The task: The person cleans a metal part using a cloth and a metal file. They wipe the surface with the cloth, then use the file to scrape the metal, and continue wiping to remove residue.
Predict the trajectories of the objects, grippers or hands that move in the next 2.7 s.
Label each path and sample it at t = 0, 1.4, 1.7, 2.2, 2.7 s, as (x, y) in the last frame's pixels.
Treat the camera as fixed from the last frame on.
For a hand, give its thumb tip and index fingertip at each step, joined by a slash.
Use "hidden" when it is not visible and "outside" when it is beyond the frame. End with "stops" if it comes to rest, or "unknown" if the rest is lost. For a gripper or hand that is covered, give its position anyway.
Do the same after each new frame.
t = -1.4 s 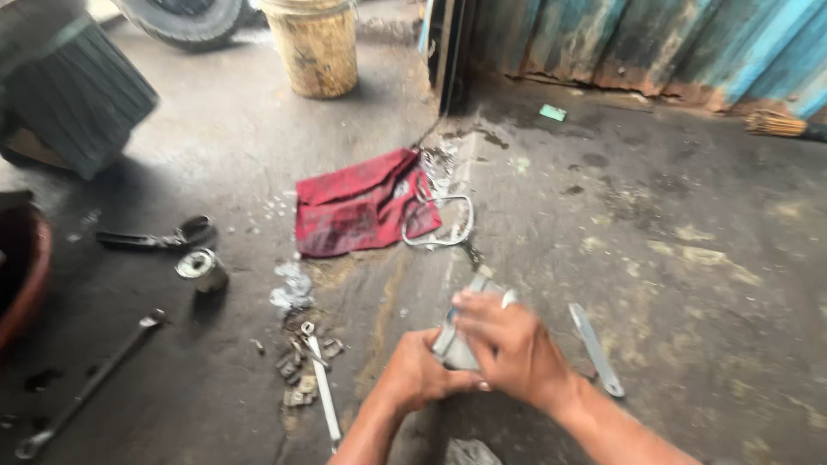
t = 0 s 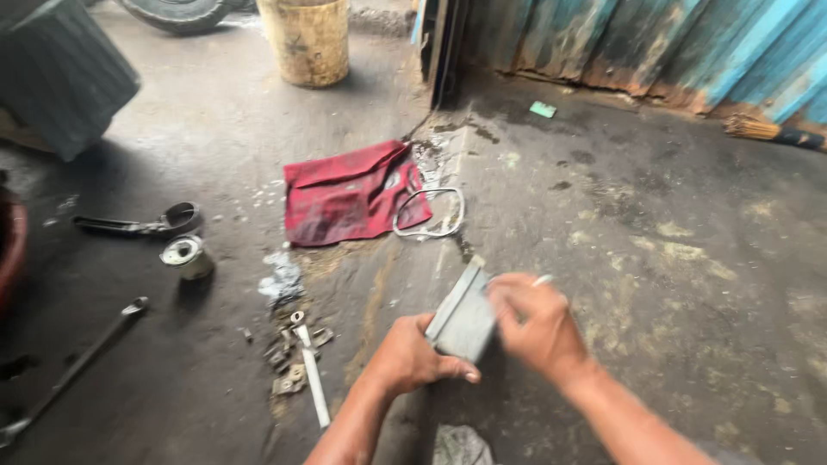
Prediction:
small brownish abrasive cloth: hidden (508, 275) (507, 275) (546, 322) (571, 351)
left hand: (471, 377)/(453, 335) (476, 372)/(461, 331) (471, 371)/(456, 331) (468, 373)/(454, 334) (489, 358)/(445, 261)
right hand: (494, 313)/(487, 303) (485, 273)/(484, 266) (485, 273)/(482, 265) (494, 287)/(493, 281) (564, 311)/(583, 308)

